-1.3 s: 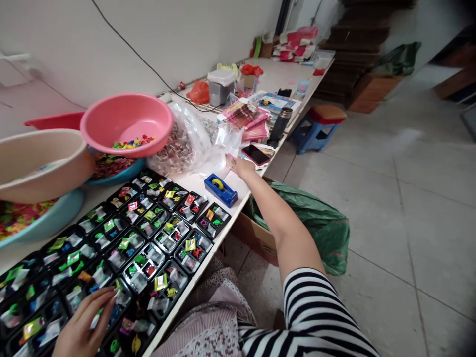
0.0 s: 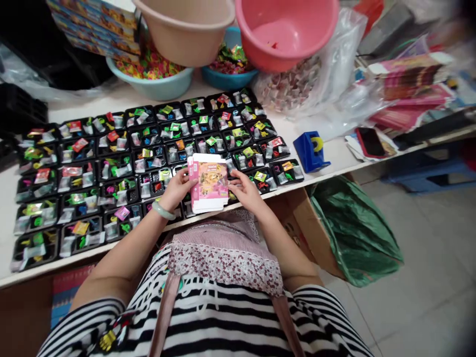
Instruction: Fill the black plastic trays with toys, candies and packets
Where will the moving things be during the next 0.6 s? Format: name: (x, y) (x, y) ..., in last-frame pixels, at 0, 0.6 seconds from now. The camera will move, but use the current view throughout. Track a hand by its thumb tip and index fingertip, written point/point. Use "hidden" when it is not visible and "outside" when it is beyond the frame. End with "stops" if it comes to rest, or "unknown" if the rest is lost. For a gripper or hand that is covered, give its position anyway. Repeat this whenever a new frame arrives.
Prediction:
right hand: (225, 186)/(226, 172) (257, 177)/(256, 171)

